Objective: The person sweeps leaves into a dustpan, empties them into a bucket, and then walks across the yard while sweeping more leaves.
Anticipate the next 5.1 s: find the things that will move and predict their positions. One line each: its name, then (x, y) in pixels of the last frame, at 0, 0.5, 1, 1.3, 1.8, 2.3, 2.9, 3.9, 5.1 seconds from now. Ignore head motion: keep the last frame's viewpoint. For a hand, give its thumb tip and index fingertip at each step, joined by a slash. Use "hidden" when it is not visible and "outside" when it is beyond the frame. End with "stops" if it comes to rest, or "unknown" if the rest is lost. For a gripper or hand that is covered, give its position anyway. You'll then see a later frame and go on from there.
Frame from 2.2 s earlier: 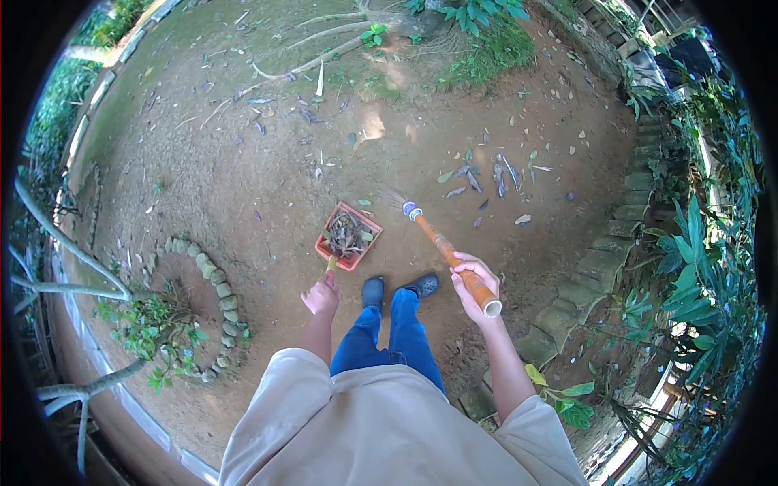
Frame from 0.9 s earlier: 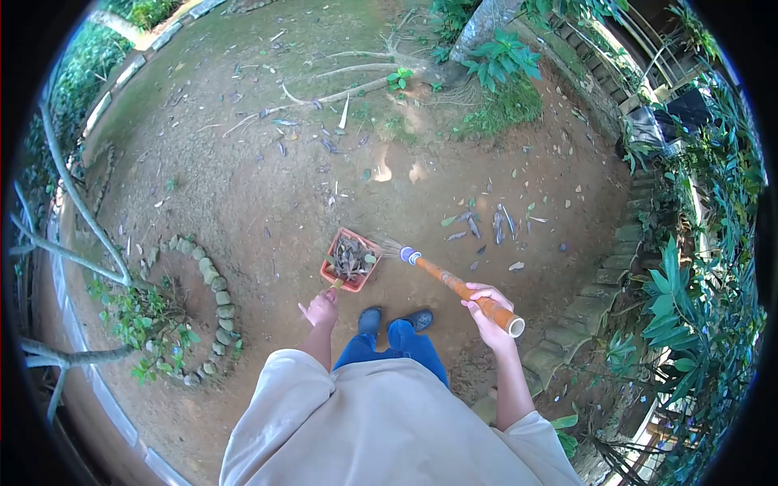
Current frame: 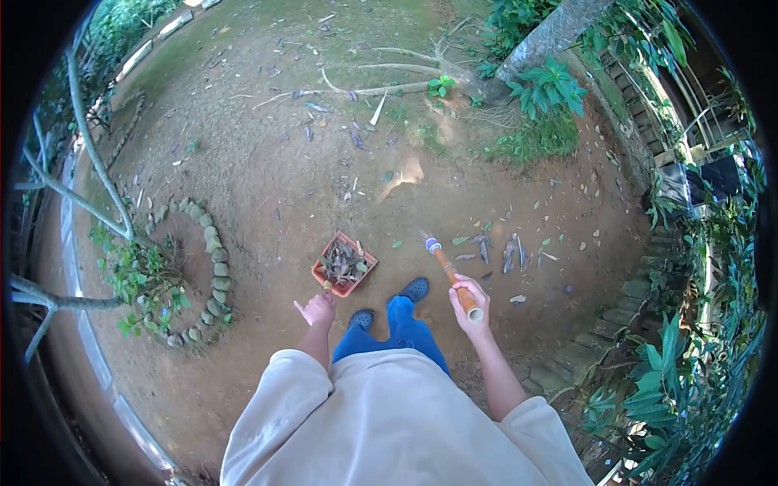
orange long-handled dustpan: (344, 265) (348, 261) (359, 240) (357, 223) (333, 204) (325, 201) (316, 200) (309, 208) (293, 223)
bamboo-handled broom: (451, 273) (445, 281) (482, 232) (477, 188) (413, 140) (394, 145) (381, 132) (369, 131) (337, 140)
left hand: (331, 300)/(329, 295) (332, 301)/(330, 295) (341, 280)/(334, 274) (341, 257)/(334, 256) (327, 241)/(323, 240) (320, 240)/(316, 242) (310, 240)/(306, 239) (311, 250)/(304, 250) (301, 264)/(294, 265)
right hand: (453, 291)/(458, 287) (466, 303)/(469, 300) (492, 252)/(497, 247) (488, 204)/(491, 198) (428, 153)/(430, 148) (422, 154)/(422, 147) (403, 141)/(403, 134) (395, 134)/(394, 129) (369, 134)/(367, 127)

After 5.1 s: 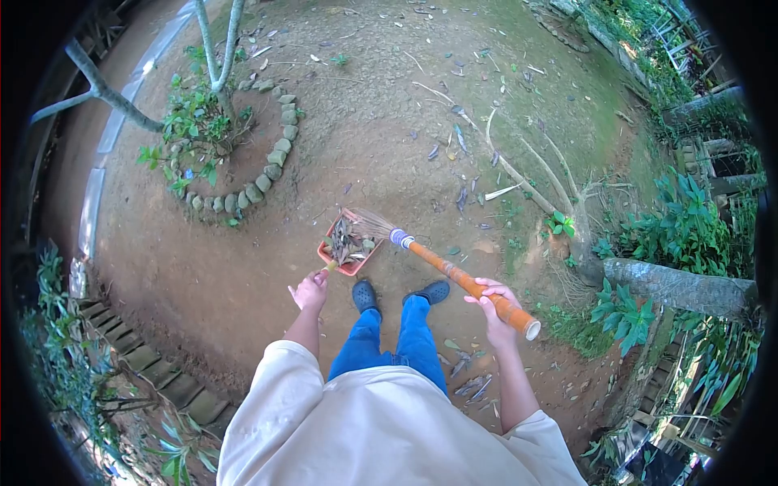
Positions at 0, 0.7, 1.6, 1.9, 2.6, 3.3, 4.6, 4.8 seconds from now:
orange long-handled dustpan: (350, 242) (315, 226) (296, 237) (291, 253) (327, 285) (341, 283) (264, 363) (230, 373)
bamboo-handled broom: (452, 272) (406, 210) (384, 243) (404, 252) (443, 249) (437, 281) (377, 292) (317, 299)
left hand: (325, 282)/(319, 274) (299, 266)/(293, 259) (284, 281)/(279, 274) (281, 297)/(273, 293) (324, 329)/(315, 324) (343, 324)/(332, 319) (263, 398)/(251, 402) (235, 405)/(225, 410)
right hand: (479, 298)/(483, 293) (419, 233)/(423, 227) (418, 261)/(420, 256) (443, 264)/(448, 254) (458, 261)/(460, 256) (464, 288)/(465, 282) (399, 285)/(397, 276) (329, 292)/(325, 282)

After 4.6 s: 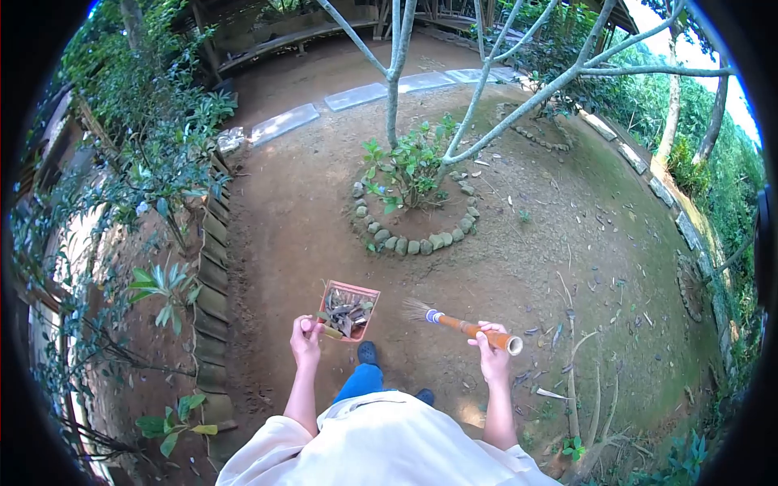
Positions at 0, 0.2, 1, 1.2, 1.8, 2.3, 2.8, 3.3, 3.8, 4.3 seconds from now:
orange long-handled dustpan: (348, 311) (322, 292) (265, 196) (269, 174) (263, 126) (257, 107) (257, 90) (260, 78) (260, 74) (262, 65)
bamboo-handled broom: (467, 328) (436, 303) (319, 165) (316, 145) (310, 101) (299, 86) (289, 74) (288, 64) (288, 58) (282, 49)
left hand: (318, 325)/(309, 317) (295, 307)/(285, 301) (257, 212)/(251, 207) (257, 188)/(251, 184) (258, 133)/(252, 131) (252, 112)/(248, 111) (249, 96)/(246, 95) (251, 82)/(248, 81) (252, 78)/(249, 77) (258, 67)/(256, 67)
right hand: (480, 334)/(483, 329) (446, 305)/(449, 299) (327, 167)/(329, 158) (322, 144)/(324, 137) (314, 98)/(315, 94) (304, 80)/(306, 77) (293, 70)/(295, 67) (289, 63)/(291, 61) (289, 57)/(291, 55) (283, 48)/(284, 47)

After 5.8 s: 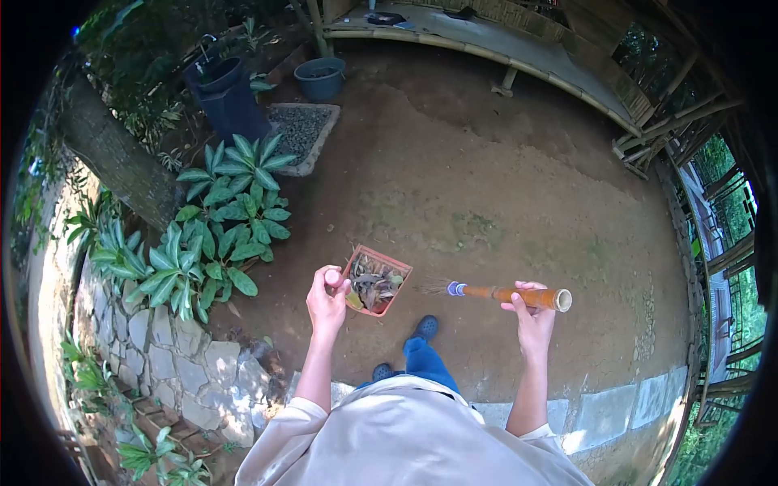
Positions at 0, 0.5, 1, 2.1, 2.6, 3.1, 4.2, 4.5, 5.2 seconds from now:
orange long-handled dustpan: (374, 281) (380, 142) (358, 82) (344, 19) (327, 10) (311, 3) (314, 10) (317, 3) (348, 1)
bamboo-handled broom: (498, 294) (474, 142) (429, 70) (386, 15) (364, 9) (345, 6) (346, 5) (349, 3) (381, 6)
left hand: (346, 283)/(336, 270) (347, 149)/(338, 140) (335, 88)/(329, 84) (331, 20)/(327, 18) (321, 11)/(320, 8) (315, 11)/(316, 8) (320, 16)/(322, 14) (315, 7)/(317, 5) (336, 3)/(334, 1)
right hand: (516, 295)/(525, 283) (482, 140)/(486, 135) (435, 67)/(438, 64) (387, 14)/(388, 13) (363, 9)/(364, 8) (343, 6)/(345, 7) (344, 5)/(346, 5) (348, 3)/(349, 3) (383, 5)/(385, 5)

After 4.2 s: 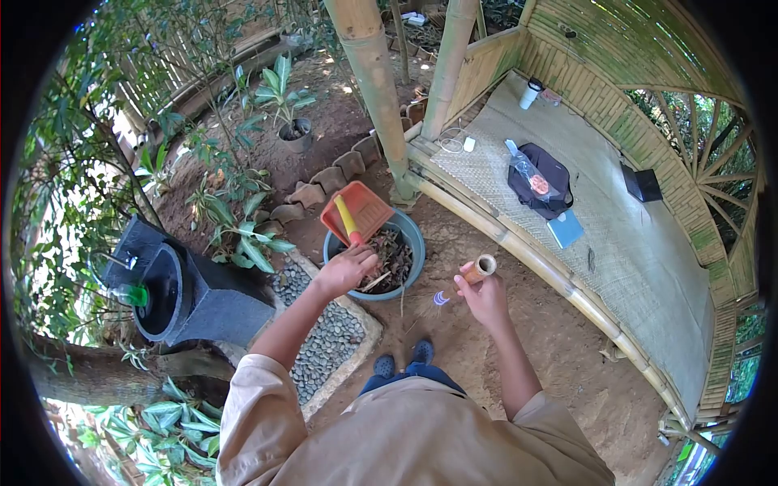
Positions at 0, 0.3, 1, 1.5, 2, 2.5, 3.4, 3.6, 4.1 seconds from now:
orange long-handled dustpan: (356, 214) (366, 206) (472, 318) (554, 438) outside outside hidden hidden hidden
bamboo-handled broom: (463, 281) (477, 284) (545, 387) outside outside outside hidden hidden hidden
left hand: (366, 270)/(372, 262) (352, 241)/(359, 231) (424, 307)/(421, 292) (547, 415)/(558, 407) outside/(602, 484) outside unknown
right hand: (457, 279)/(465, 274) (476, 278)/(481, 274) (554, 387)/(558, 384) outside outside outside unknown

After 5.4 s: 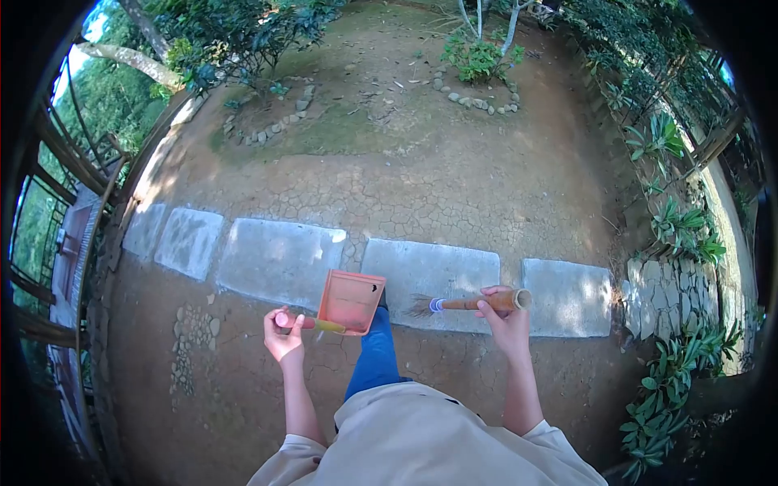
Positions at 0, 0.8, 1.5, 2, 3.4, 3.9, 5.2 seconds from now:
orange long-handled dustpan: (350, 303) (342, 113) (366, 70) (365, 52) (389, 63) (397, 77) (389, 81)
bamboo-handled broom: (474, 303) (428, 97) (413, 46) (409, 29) (427, 51) (428, 59) (421, 47)
left hand: (301, 319)/(282, 311) (324, 123)/(315, 116) (341, 73)/(333, 68) (354, 55)/(348, 52) (381, 68)/(377, 64) (386, 84)/(382, 82) (379, 86)/(380, 88)
right hand: (481, 305)/(488, 292) (431, 99)/(434, 97) (411, 45)/(417, 42) (415, 27)/(420, 24) (438, 53)/(435, 53) (434, 61)/(435, 64) (433, 44)/(435, 49)

